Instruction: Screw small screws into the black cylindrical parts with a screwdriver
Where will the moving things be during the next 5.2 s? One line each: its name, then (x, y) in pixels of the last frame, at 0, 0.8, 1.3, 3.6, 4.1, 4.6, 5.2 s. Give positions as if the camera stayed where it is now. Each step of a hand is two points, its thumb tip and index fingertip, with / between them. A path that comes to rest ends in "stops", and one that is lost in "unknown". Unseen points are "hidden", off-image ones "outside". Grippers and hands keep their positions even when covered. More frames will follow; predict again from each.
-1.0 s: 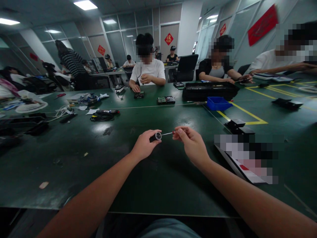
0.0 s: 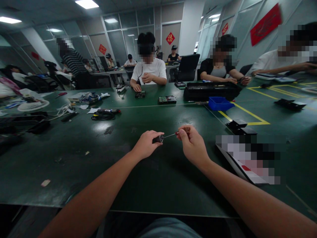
small red-handled screwdriver: (175, 134) (176, 134) (175, 135) (171, 140) stops
black cylindrical connector: (158, 139) (152, 132) (157, 140) hidden hidden hidden hidden
black cylindrical connector: hidden hidden hidden hidden hidden (36, 139) (88, 121)
left hand: (161, 143)/(164, 134) (160, 132)/(157, 134) (161, 145)/(161, 142) unknown
right hand: (180, 129)/(178, 131) (180, 129)/(178, 132) (179, 130)/(177, 132) (174, 133)/(172, 136) stops

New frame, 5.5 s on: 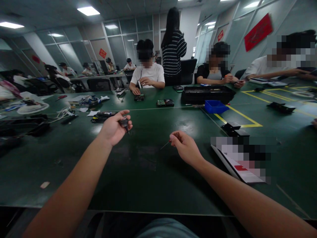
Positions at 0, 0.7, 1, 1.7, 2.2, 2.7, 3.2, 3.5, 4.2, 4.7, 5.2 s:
small red-handled screwdriver: (168, 142) (168, 142) (170, 140) (171, 135) (168, 137) (171, 138) (171, 139) (172, 134) stops
black cylindrical connector: (124, 123) (155, 141) (156, 140) (156, 140) (155, 139) (156, 139) (157, 140) (156, 139) (157, 141) (157, 141) (156, 138)
left hand: (125, 119)/(127, 112) (155, 145)/(161, 137) (158, 145)/(162, 135) (160, 144)/(163, 135) (160, 144)/(162, 135) (160, 144)/(162, 135) (160, 144)/(163, 136) (161, 143)/(163, 133) (161, 145)/(165, 135) (160, 145)/(164, 136) (160, 143)/(160, 136)
right hand: (171, 136)/(169, 139) (170, 136)/(169, 139) (174, 133)/(172, 136) (175, 131)/(174, 132) (172, 134)/(175, 141) (175, 131)/(171, 138) (176, 133)/(171, 133) (178, 129)/(175, 131) (180, 128)/(177, 131) (176, 132)/(174, 134) (179, 130)/(176, 132)

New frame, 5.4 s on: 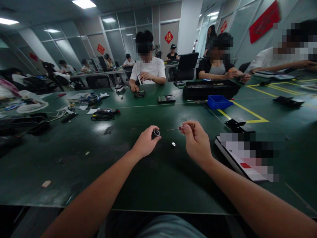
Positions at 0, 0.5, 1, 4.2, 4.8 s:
small red-handled screwdriver: (178, 128) (178, 129) (178, 128) (173, 134) (173, 134)
black cylindrical connector: (156, 133) (166, 146) (166, 142) hidden hidden
left hand: (160, 137)/(160, 130) (168, 149)/(172, 144) (170, 144)/(171, 145) unknown
right hand: (185, 125)/(182, 126) (185, 125)/(182, 125) (186, 125)/(182, 126) (178, 129)/(175, 131) (178, 129)/(175, 132)

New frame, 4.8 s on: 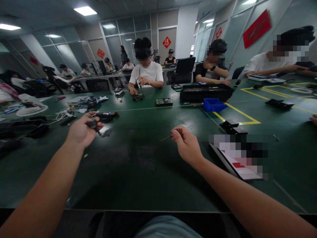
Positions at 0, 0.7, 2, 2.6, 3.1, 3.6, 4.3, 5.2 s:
small red-handled screwdriver: (169, 136) (169, 137) (169, 135) (168, 136) (168, 138) (167, 136) (171, 134) (174, 131)
black cylindrical connector: (92, 124) (157, 143) (154, 138) (154, 138) (154, 139) (154, 138) (156, 140) (151, 134)
left hand: (95, 121)/(95, 114) (158, 148)/(164, 137) (158, 142)/(161, 134) (158, 142)/(160, 134) (158, 142)/(160, 134) (157, 142)/(160, 134) (158, 142)/(162, 134) (158, 135)/(156, 134)
right hand: (174, 131)/(171, 134) (172, 133)/(170, 133) (174, 130)/(174, 134) (170, 136)/(171, 138) (171, 134)/(168, 133) (170, 135)/(169, 134) (178, 126)/(175, 130) (180, 126)/(177, 127)

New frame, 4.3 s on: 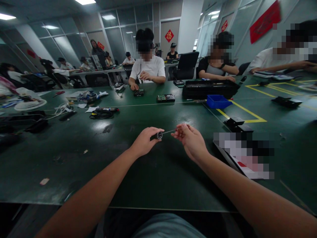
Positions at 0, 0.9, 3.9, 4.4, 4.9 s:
black cylindrical connector: (157, 136) (153, 130) hidden hidden hidden
left hand: (160, 138)/(164, 131) (159, 132)/(157, 130) unknown

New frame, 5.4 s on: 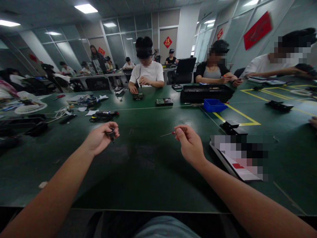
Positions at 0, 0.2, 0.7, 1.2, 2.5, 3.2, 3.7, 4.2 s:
small red-handled screwdriver: (171, 134) (173, 131) (179, 130) (173, 136) (170, 135) (174, 132) (173, 133) (176, 131)
black cylindrical connector: (110, 134) (133, 134) (160, 142) (158, 143) (156, 141) (157, 141) (155, 141) (167, 142)
left hand: (113, 131)/(116, 126) (133, 133)/(138, 129) (161, 142)/(165, 138) (162, 148)/(165, 137) (160, 145)/(164, 139) (160, 144)/(163, 139) (161, 144)/(161, 140) (170, 146)/(170, 144)
right hand: (177, 129)/(174, 129) (180, 128)/(176, 127) (191, 125)/(185, 126) (178, 131)/(175, 133) (176, 130)/(173, 132) (183, 126)/(179, 129) (181, 128)/(177, 130) (187, 127)/(182, 127)

